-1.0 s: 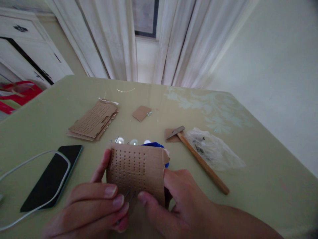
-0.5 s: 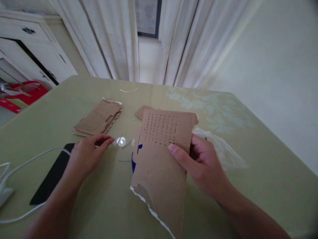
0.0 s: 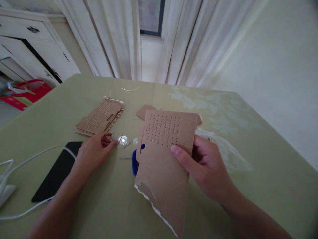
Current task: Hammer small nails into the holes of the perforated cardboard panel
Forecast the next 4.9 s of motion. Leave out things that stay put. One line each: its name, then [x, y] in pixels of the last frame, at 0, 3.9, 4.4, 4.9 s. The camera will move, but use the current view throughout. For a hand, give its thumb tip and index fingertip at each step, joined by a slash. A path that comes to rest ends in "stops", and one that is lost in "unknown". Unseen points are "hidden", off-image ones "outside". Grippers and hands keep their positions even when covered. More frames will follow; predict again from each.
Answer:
perforated cardboard panel with torn edge: [165, 166] [136, 203] [141, 195] [144, 186]
pair of small steel nails: hidden [147, 189] [133, 199] [95, 168]
right hand: [171, 146]/[168, 143] [146, 189]/[152, 182] [148, 199]/[152, 193] [155, 172]/[161, 175]

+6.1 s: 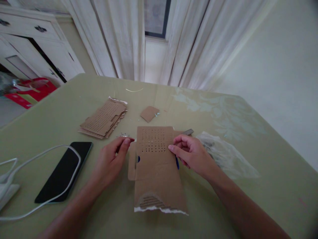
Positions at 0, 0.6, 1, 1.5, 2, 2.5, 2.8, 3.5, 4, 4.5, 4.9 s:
wooden-handled hammer: [206, 159] [206, 159] [206, 159] [207, 160] [220, 149] [215, 153] [209, 154] [212, 152] [202, 151] [198, 156] [196, 157]
small steel nail: hidden hidden hidden [117, 140] [135, 145] [140, 150] [140, 151] [143, 151] stops
left hand: [129, 139]/[132, 142] [144, 148]/[141, 148] [115, 137]/[113, 138] [115, 140]/[113, 144] [134, 145]/[136, 144] [138, 149]/[142, 151] [139, 150]/[144, 151] [142, 151]/[146, 153] [142, 152]/[146, 154] [143, 154]/[147, 155] [148, 159]/[148, 150]
right hand: [168, 146]/[173, 147] [167, 144]/[172, 149] [182, 135]/[185, 139] [191, 143]/[194, 145] [200, 129]/[198, 130] [181, 145]/[181, 150] [176, 150]/[175, 152] [176, 142]/[176, 148] [167, 143]/[165, 145] [162, 150]/[163, 154] [161, 152]/[162, 154]

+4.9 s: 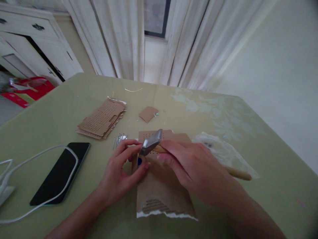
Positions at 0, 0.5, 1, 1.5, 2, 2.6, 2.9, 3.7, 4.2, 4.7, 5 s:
wooden-handled hammer: [195, 159] [191, 161] [207, 161] [205, 161] [204, 158] [205, 159] [204, 159] [205, 159] [203, 158] [203, 157] [199, 158]
small steel nail: hidden hidden hidden [111, 141] [140, 152] [144, 150] [144, 150] [144, 150] [146, 151] [146, 151] [147, 154]
left hand: [146, 160]/[146, 151] [147, 161]/[147, 148] [121, 139]/[120, 136] [108, 143]/[107, 147] [137, 147]/[135, 147] [140, 151]/[142, 150] [140, 150]/[143, 150] [141, 150]/[145, 150] [142, 151]/[146, 153] [143, 152]/[146, 153] [148, 161]/[146, 148]
right hand: [160, 153]/[160, 156] [157, 155]/[158, 157] [169, 150]/[172, 156] [168, 150]/[172, 159] [167, 150]/[172, 159] [166, 151]/[170, 158] [166, 150]/[170, 157] [167, 149]/[172, 157] [165, 147]/[165, 152] [163, 147]/[161, 151] [161, 149]/[160, 151]

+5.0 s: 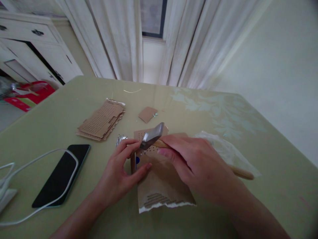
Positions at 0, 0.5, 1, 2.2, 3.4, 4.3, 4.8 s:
wooden-handled hammer: [196, 157] [214, 161] [211, 161] [206, 159] [207, 159] [208, 160] [210, 153]
small steel nail: hidden hidden [118, 143] [146, 151] [147, 150] [149, 151] [149, 152]
left hand: [148, 161]/[146, 149] [149, 165]/[148, 146] [119, 142]/[114, 145] [144, 152]/[144, 150] [145, 153]/[147, 152] stops
right hand: [160, 149]/[159, 152] [169, 150]/[173, 159] [170, 152]/[175, 162] [168, 152]/[172, 159] [168, 152]/[174, 160] [169, 152]/[175, 161] [174, 139]/[172, 145]

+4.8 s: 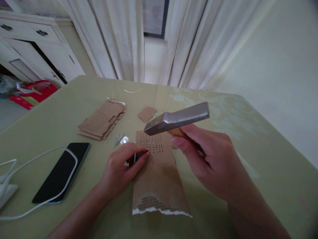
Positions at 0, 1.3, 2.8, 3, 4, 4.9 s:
wooden-handled hammer: [206, 153] [205, 162] [213, 163] stops
small steel nail: hidden hidden hidden [112, 137] [147, 151] [147, 149]
left hand: [145, 154]/[147, 153] [146, 154]/[150, 155] [119, 135]/[121, 134] [110, 137]/[111, 137] [144, 151]/[145, 151] [146, 150]/[150, 150]
right hand: [171, 139]/[169, 145] [166, 149]/[166, 156] [173, 150]/[178, 160] stops

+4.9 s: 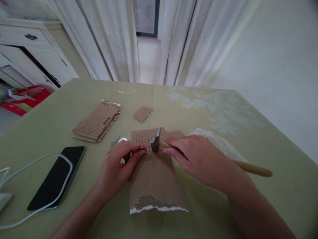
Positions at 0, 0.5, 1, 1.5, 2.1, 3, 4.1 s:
wooden-handled hammer: [205, 157] [206, 156] [209, 155] [203, 153] [197, 159] [212, 157] [217, 155]
small steel nail: [143, 149] [144, 149] [145, 150] [147, 150] [147, 153] [148, 156] hidden
left hand: [141, 150]/[145, 149] [141, 150]/[146, 150] [143, 150]/[146, 151] [144, 151]/[147, 152] [148, 157]/[146, 145] [129, 144]/[128, 142] [147, 145]/[147, 146]
right hand: [167, 148]/[173, 157] [167, 147]/[174, 157] [167, 145]/[172, 153] [165, 143]/[163, 148] [161, 150]/[163, 157] [170, 150]/[175, 160] [174, 148]/[179, 155]

